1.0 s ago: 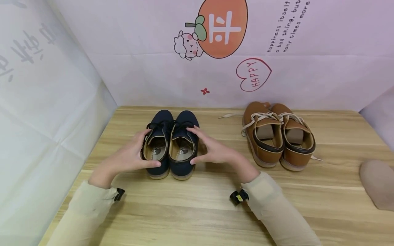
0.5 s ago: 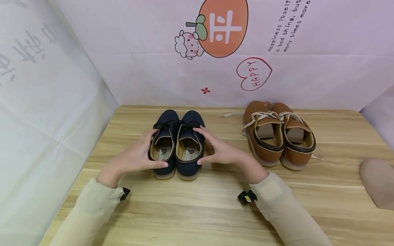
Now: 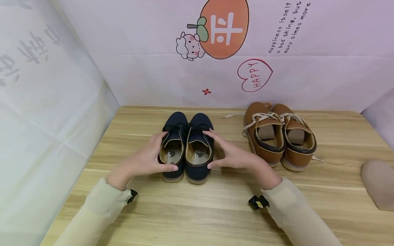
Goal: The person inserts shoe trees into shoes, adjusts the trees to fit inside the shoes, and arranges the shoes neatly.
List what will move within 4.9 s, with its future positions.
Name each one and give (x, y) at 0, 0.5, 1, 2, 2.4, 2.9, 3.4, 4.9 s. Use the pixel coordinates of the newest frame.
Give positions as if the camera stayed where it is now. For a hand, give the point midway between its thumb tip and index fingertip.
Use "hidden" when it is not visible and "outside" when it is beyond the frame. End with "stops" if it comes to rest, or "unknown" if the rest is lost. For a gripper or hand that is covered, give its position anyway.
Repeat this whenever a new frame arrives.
navy blue shoe: (174, 147) (182, 148) (190, 148) (198, 149) stops
navy blue shoe: (199, 148) (208, 149) (214, 150) (225, 152) stops
left hand: (176, 148) (185, 149) (193, 151) (201, 153) stops
right hand: (208, 148) (217, 150) unknown

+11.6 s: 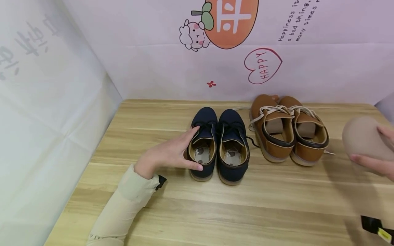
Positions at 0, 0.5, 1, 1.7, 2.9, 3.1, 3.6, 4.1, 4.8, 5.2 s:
navy blue shoe: (203, 143) (203, 143) (203, 143) (203, 143) (203, 143) (203, 143) (201, 133) hidden hidden hidden
beige shoe tree: (365, 140) (358, 137) (332, 135) (290, 135) (240, 150) (231, 155) (219, 158) (213, 160) stops
right hand: (374, 139) (365, 134) (336, 131) (293, 132) (241, 148) (233, 154) (221, 158) (216, 159) (210, 155) (216, 157)

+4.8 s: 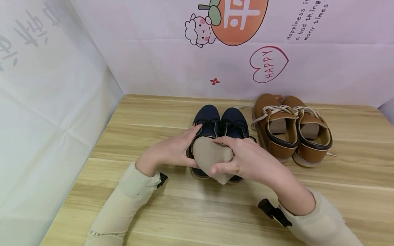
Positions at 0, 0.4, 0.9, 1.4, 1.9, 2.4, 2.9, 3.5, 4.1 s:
beige shoe tree: (212, 157) (214, 158) (213, 158) (209, 156) (208, 152) (207, 152) (207, 153) (206, 151) (205, 149)
right hand: (214, 154) (220, 156) (215, 156) (212, 148) (212, 143) unknown

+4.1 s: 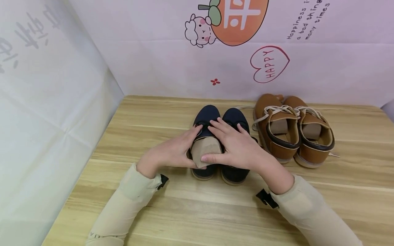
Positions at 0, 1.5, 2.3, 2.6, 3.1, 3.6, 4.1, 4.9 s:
navy blue shoe: (205, 132) (205, 139) hidden hidden hidden hidden (205, 141) hidden

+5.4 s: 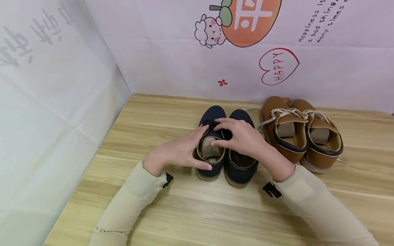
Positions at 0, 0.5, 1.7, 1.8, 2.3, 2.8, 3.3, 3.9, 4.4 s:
right hand: (217, 138) (217, 137) (217, 132) stops

